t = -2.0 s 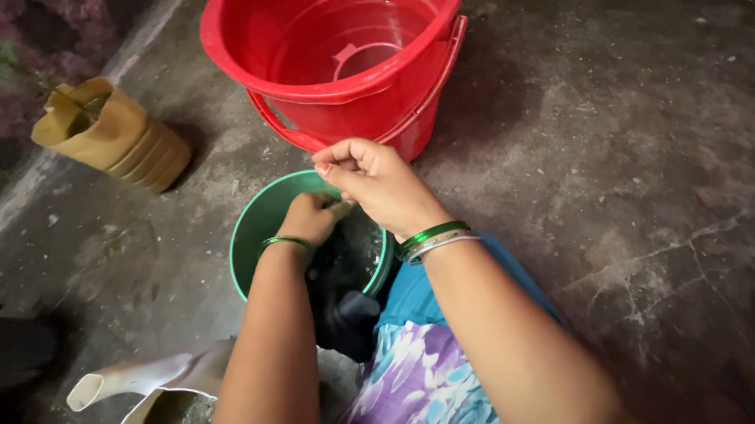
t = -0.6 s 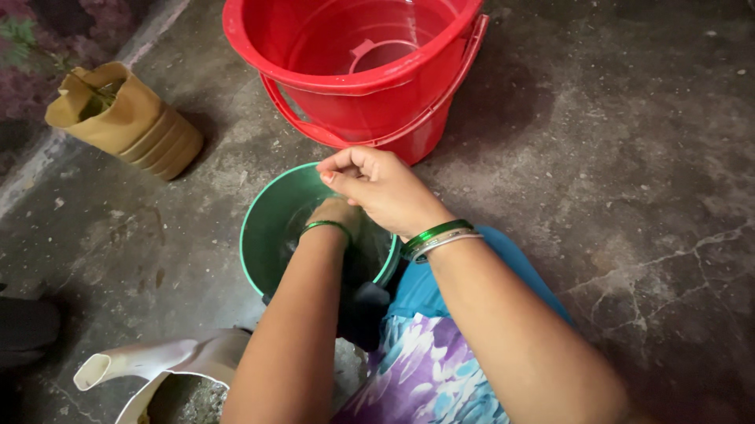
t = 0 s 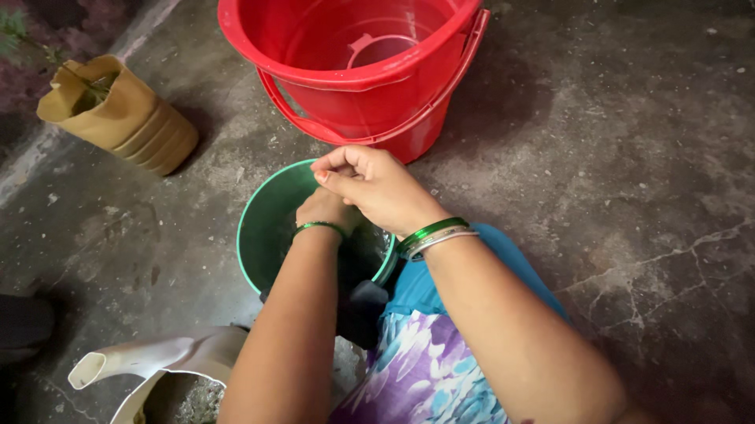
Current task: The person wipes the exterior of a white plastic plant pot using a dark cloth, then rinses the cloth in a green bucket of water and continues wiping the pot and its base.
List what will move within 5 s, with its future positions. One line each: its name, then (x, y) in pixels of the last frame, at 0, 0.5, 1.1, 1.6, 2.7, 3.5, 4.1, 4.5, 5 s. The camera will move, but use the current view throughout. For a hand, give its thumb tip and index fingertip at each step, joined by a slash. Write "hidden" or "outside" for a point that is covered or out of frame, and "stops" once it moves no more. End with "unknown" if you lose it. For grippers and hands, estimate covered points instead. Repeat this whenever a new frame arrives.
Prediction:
dark cloth: (359, 306) (358, 307) (333, 292) (347, 314) hidden (319, 211) (316, 206) (310, 210) (306, 230)
left hand: (358, 200)/(355, 189) (355, 208)/(356, 186) (318, 200)/(309, 202) (341, 286)/(328, 273) (360, 241)/(361, 217) (298, 176)/(276, 147) (314, 206)/(293, 183) (257, 207)/(233, 195) (307, 188)/(303, 184)
right hand: (320, 177)/(313, 174) (321, 180)/(315, 177) (323, 180)/(315, 177) (325, 184)/(318, 181) (338, 155)/(326, 153) (333, 138)/(281, 174) (316, 155)/(292, 195) (301, 220)/(290, 219) (291, 253)/(291, 246)

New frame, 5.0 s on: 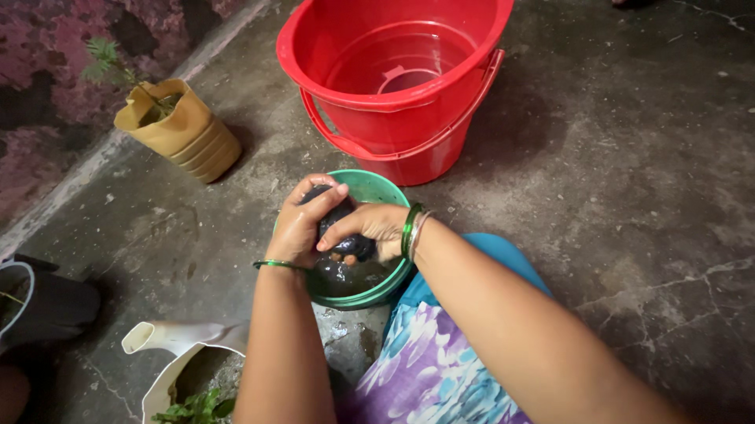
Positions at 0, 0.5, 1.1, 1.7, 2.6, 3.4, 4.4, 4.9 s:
dark cloth: (336, 224) (332, 206) (334, 195) (332, 221) hidden (338, 219) hidden hidden
left hand: (340, 187)/(337, 185) (346, 202)/(337, 203) (303, 153)/(314, 157) (347, 174)/(349, 159) (338, 156)/(327, 163) (360, 161)/(365, 147) (356, 175)/(357, 165) (355, 176)/(353, 168)
right hand: (322, 243)/(322, 238) (338, 250)/(343, 239) (326, 230)/(318, 217) (317, 239)/(323, 240) (330, 218)/(338, 197) (332, 242)/(338, 244) (336, 235)/(332, 207) (332, 205)/(327, 193)

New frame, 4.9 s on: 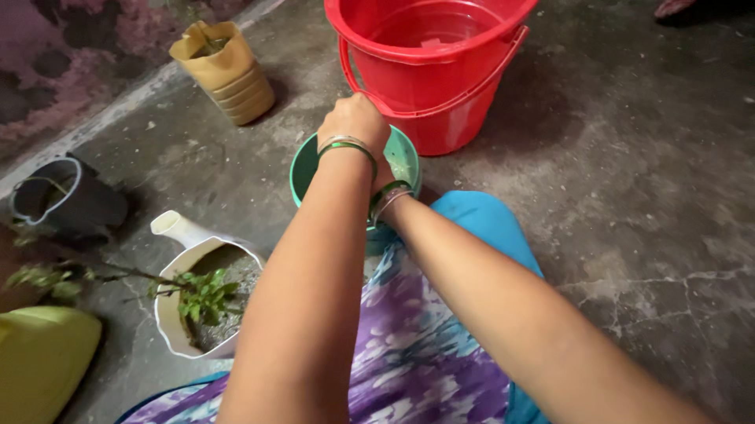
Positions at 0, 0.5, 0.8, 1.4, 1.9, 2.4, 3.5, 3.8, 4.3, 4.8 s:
dark cloth: hidden (316, 196) (286, 306) (219, 374) (166, 397) (67, 413) (172, 315) (188, 325) (150, 337) (187, 332)
white plastic jug pot with plant: (210, 292) (210, 292) (210, 292) (210, 292) (210, 292) (210, 292) (237, 284) stops
left hand: (370, 115)/(369, 111) (330, 191)/(309, 167) (273, 321)/(258, 297) (108, 362)/(118, 355) outside outside (140, 300)/(137, 301) (162, 298)/(168, 303) (62, 324)/(62, 333) (165, 313)/(168, 303)
right hand: (345, 154)/(343, 144) (311, 204)/(309, 180) (312, 331)/(287, 279) (298, 335)/(305, 325) (269, 360)/(270, 346) (216, 407)/(191, 408) (275, 265)/(269, 233) (268, 272)/(260, 236) stops

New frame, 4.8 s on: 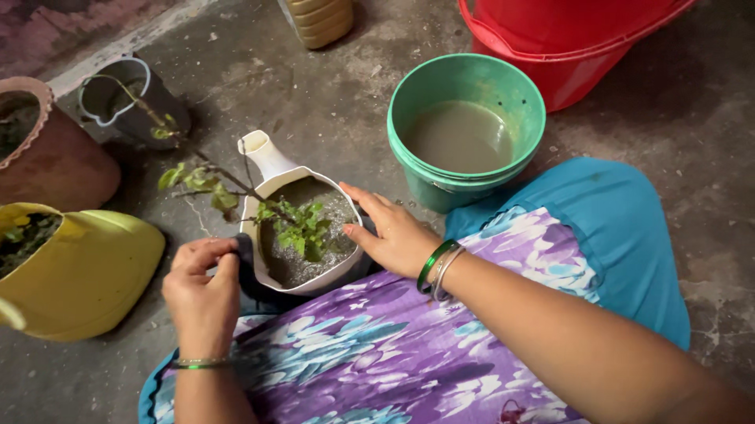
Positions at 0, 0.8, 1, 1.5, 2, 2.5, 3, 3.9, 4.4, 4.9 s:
dark cloth: (250, 278) (258, 201) (250, 198) (267, 296) (243, 215) (241, 260) (252, 274) (271, 298) (264, 286) (228, 279)
white plastic jug pot with plant: (304, 233) (306, 236) (304, 234) (302, 234) (299, 239) (296, 237) (299, 237) (295, 232) (300, 233) (283, 210)
left hand: (229, 254)/(232, 243) (259, 199)/(240, 199) (254, 203)/(225, 193) (267, 279)/(239, 289) (242, 215)/(223, 213) (247, 259)/(224, 264) (237, 217)/(221, 220) (261, 280)/(246, 300) (249, 273)/(238, 293) (208, 193)/(185, 192)
right hand: (346, 229)/(341, 183) (355, 235)/(333, 177) (351, 235)/(334, 174) (351, 237)/(338, 178) (349, 241)/(329, 180) (348, 240)/(332, 179) (347, 241)/(331, 179) (346, 242)/(334, 180) (296, 157)/(295, 114) (289, 135)/(282, 128)

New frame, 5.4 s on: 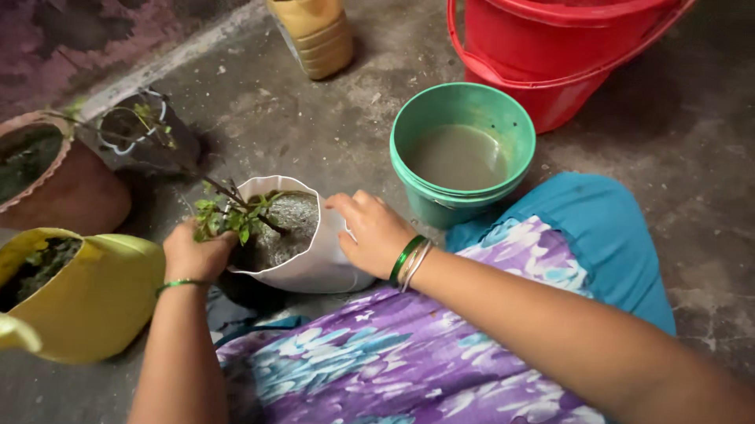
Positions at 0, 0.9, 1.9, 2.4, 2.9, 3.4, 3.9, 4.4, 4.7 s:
dark cloth: (238, 302) (244, 278) (265, 296) (253, 289) (256, 292) (252, 297) (270, 295) (273, 294) (250, 284)
white plastic jug pot with plant: (293, 238) (314, 226) (307, 242) (315, 237) (313, 229) (308, 228) (308, 236) stops
left hand: (233, 234)/(216, 231) (266, 193)/(254, 189) (248, 263)/(248, 268) (231, 254)/(210, 263) (254, 201)/(240, 194) (249, 207)/(229, 198) (247, 252)/(227, 262) (255, 255)/(219, 262) (227, 233)/(202, 230)
right hand: (343, 233)/(328, 203) (347, 277)/(333, 248) (336, 296)/(329, 268) (341, 291)/(333, 268) (340, 286)/(332, 270) (335, 282)/(341, 269) stops

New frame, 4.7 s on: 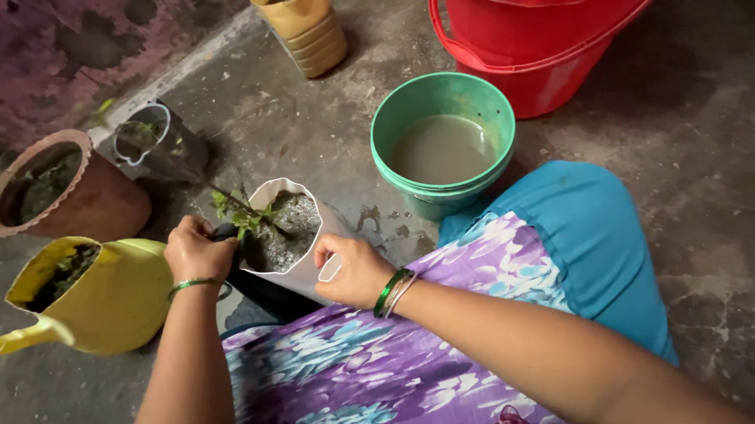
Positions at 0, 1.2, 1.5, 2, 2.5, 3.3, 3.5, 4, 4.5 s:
dark cloth: (254, 286) (264, 295) (267, 294) (281, 290) (296, 288) (224, 320) (226, 314) (306, 260) (360, 212)
white plastic jug pot with plant: (295, 238) (288, 226) (286, 228) (280, 244) (264, 247) (263, 249) (261, 233) (217, 219) (217, 219)
left hand: (229, 241)/(207, 239) (266, 206)/(248, 191) (238, 227)/(223, 225) (256, 258)/(247, 267) (278, 265)/(277, 277) (158, 308)/(174, 310) (179, 299)/(190, 294) (285, 229)/(285, 231) (233, 221)/(246, 231)
right hand: (320, 282)/(323, 264) (321, 281)/(325, 266) (320, 280)/(325, 264) (318, 282)/(326, 266) (317, 285)/(318, 240) (303, 252)/(312, 230) (284, 242)/(300, 210) (321, 238)/(315, 226) (341, 174)/(340, 169)

